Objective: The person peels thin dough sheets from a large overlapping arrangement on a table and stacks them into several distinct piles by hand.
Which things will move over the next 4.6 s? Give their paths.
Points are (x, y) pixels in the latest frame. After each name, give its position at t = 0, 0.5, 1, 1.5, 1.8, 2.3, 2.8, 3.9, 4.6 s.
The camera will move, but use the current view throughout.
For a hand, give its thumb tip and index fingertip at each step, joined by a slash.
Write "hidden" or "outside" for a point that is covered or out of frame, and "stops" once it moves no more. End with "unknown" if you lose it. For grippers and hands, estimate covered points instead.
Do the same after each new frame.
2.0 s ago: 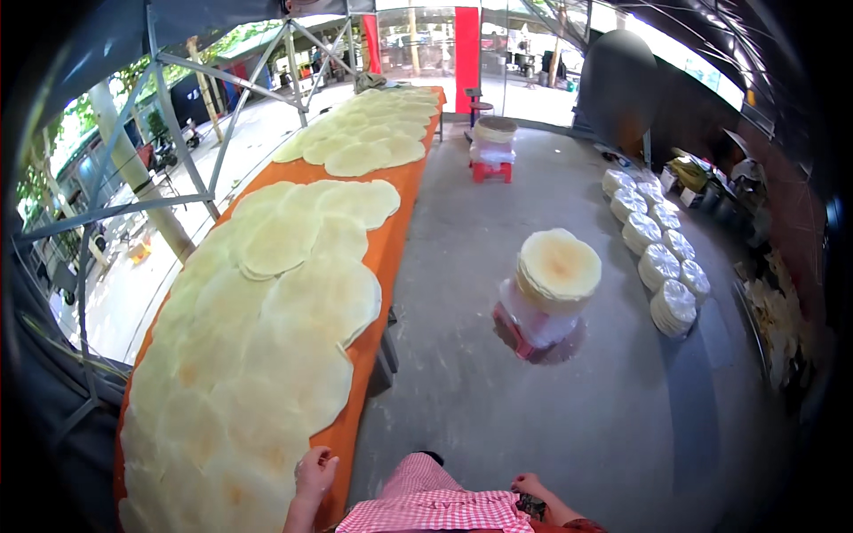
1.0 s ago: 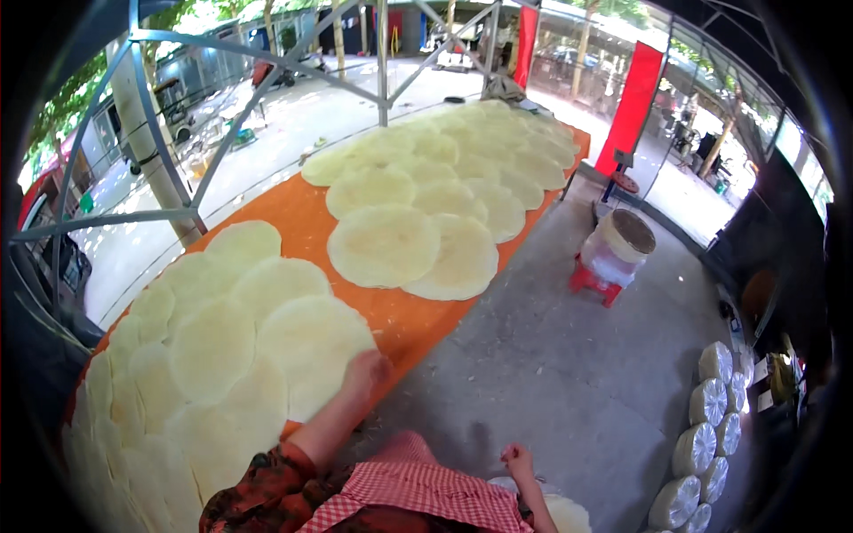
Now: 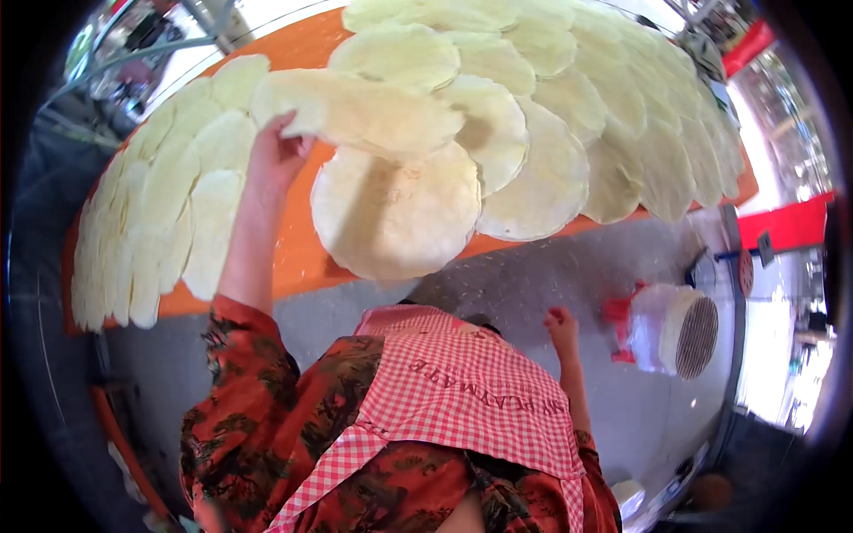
stack of round dough sheets: (360, 113) (403, 200) (379, 199) (381, 193) (383, 123) (444, 128) (459, 95) (514, 138) outside
left hand: (293, 120)/(297, 116) (379, 246)/(377, 243) (367, 279)/(373, 274) (367, 262)/(377, 249) (359, 219)/(375, 207) (419, 207)/(427, 204) (420, 195)/(427, 195) (522, 211)/(524, 196) (389, 140)/(395, 137)
right hand: (544, 320)/(544, 314) (456, 271)/(453, 250) (398, 215)/(385, 210) (397, 263)/(387, 248) (410, 100)/(407, 106) (476, 179)/(468, 175) (473, 121)/(472, 124) (535, 178)/(531, 174) outside

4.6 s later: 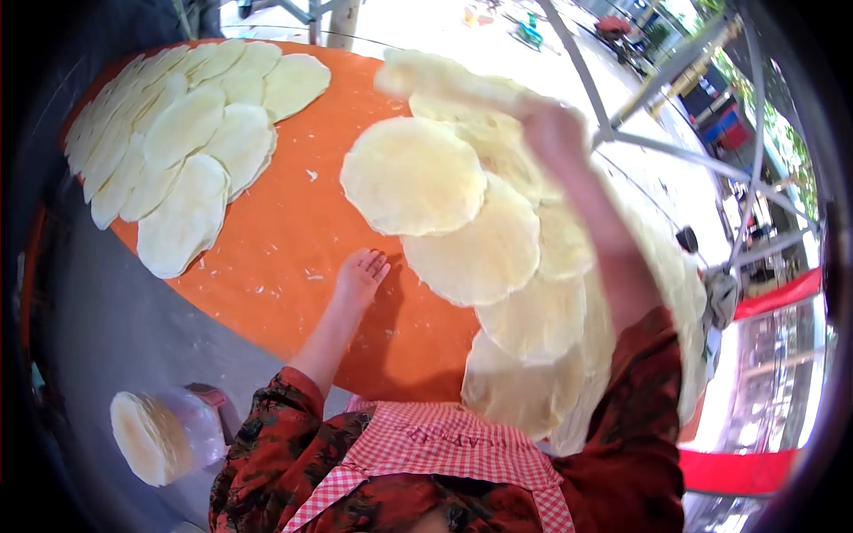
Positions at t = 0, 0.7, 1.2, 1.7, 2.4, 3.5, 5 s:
stack of round dough sheets: (460, 91) (433, 152) (484, 235) (479, 236) (399, 287) (399, 287) (363, 301)
thin bunch of round dough sheets: hidden hidden (479, 154) (479, 154) (487, 185) (528, 143) (423, 276)
left hand: (366, 251)/(375, 249) (382, 201)/(395, 201) (411, 262)/(415, 264) (430, 253)/(421, 241) (332, 204)/(321, 190) (315, 212)/(309, 196) (337, 339)/(351, 351)
right hand: (530, 120)/(526, 116) (458, 193)/(447, 181) (501, 301)/(494, 286) (476, 307)/(475, 286) (529, 204)/(534, 204) (578, 156)/(579, 156) (426, 339)/(426, 332)

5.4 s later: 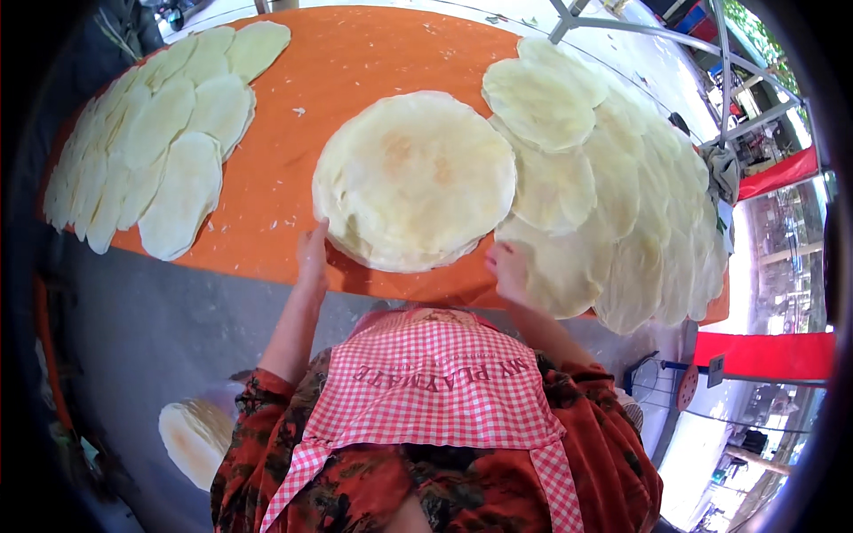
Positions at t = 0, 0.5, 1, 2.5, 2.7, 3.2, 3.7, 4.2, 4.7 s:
stack of round dough sheets: (411, 189) (400, 188) (484, 188) (491, 220) stops
thin bunch of round dough sheets: (418, 173) (413, 177) (494, 176) (503, 212) (496, 215) (498, 210) (498, 210) (496, 213) (489, 132)
left hand: (323, 223)/(323, 228) (324, 216)/(326, 221) (391, 222)/(391, 217) (454, 275)/(448, 265) (467, 291)/(470, 284) (484, 289)/(486, 280) (486, 291)/(484, 281) (498, 285)/(489, 268) (465, 281)/(443, 271)
right hand: (482, 247)/(480, 249) (471, 203)/(467, 200) (542, 235)/(547, 212) (527, 248)/(521, 240) (529, 262)/(519, 255) (539, 260)/(527, 251) (525, 269)/(518, 261) (513, 268)/(506, 257) (559, 157)/(551, 152)

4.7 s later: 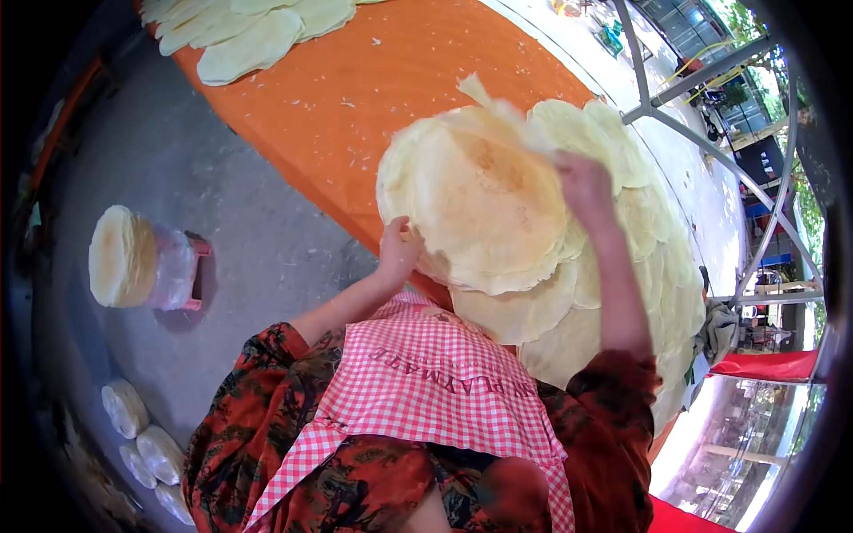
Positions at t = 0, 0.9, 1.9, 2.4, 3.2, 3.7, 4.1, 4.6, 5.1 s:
thin bunch of round dough sheets: (513, 123) (535, 130) (499, 180) (496, 208) (494, 206) (500, 204) (514, 167) (504, 203) (550, 161)
left hand: (415, 238)/(403, 220) (420, 229)/(411, 212) (430, 221)/(434, 215) (418, 243)/(415, 234) (435, 243)/(440, 227) (447, 236)/(440, 227) (445, 233)/(448, 231) (454, 231)/(451, 233) (443, 235)/(439, 234)
right hand: (559, 166)/(556, 161) (545, 202)/(538, 189) (522, 229)/(522, 223) (496, 273)/(492, 259) (487, 271)/(492, 250) (475, 260)/(486, 235) (535, 202)/(532, 203) (480, 266)/(486, 255) (595, 158)/(603, 163)

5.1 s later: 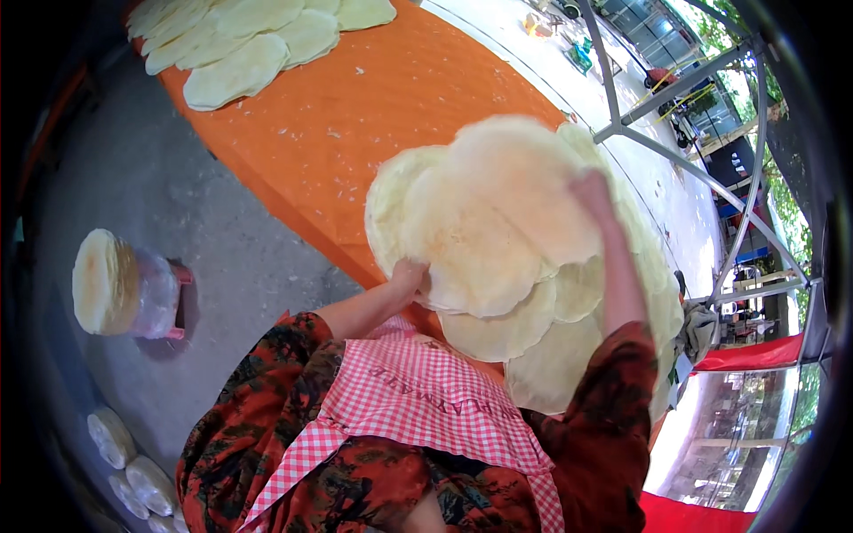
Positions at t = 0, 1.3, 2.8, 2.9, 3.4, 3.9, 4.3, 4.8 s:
thin bunch of round dough sheets: (526, 187) (459, 226) (455, 210) (460, 189) (453, 238) (442, 242) (453, 239) (466, 262)
left hand: (426, 261)/(422, 260) (404, 251)/(410, 227) (418, 223)/(424, 222) (418, 200)/(427, 200) (394, 219)/(399, 218) (393, 231)/(395, 223) (404, 233)/(404, 226) (398, 194)/(414, 208)
right hand: (570, 181)/(577, 185) (429, 284)/(436, 274) (460, 265)/(461, 253) (492, 231)/(493, 233) (533, 234)/(516, 234) (508, 251)/(506, 249) (518, 285)/(511, 277) (506, 316)/(508, 306)

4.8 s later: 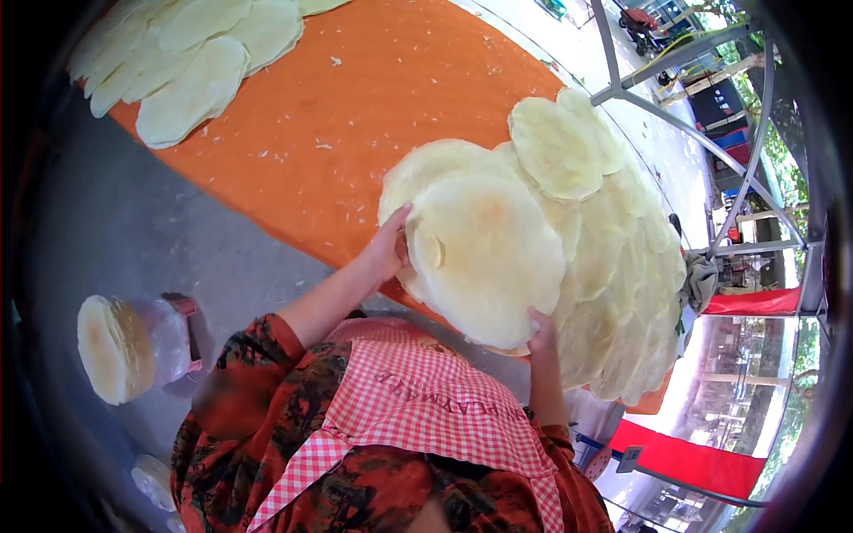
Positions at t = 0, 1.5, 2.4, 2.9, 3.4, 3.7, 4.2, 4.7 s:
stack of round dough sheets: (450, 187) (450, 187) (450, 187) (450, 187) (450, 187) (462, 223) (484, 230) (483, 230)
thin bunch of round dough sheets: (484, 259) (317, 147) (312, 141) stops
left hand: (411, 209)/(427, 217) (259, 183)/(264, 179) (266, 189)/(263, 171) (271, 182)/(267, 145) (269, 181)/(267, 145) (342, 211)/(346, 207) (389, 231)/(383, 222) (400, 232)/(392, 237)
right hand: (531, 308)/(530, 294) (383, 154)/(398, 136) (286, 200)/(284, 172) (285, 202)/(279, 179) (364, 199)/(373, 180) (414, 286)/(437, 256) (407, 291)/(425, 254) (432, 303)/(443, 263)

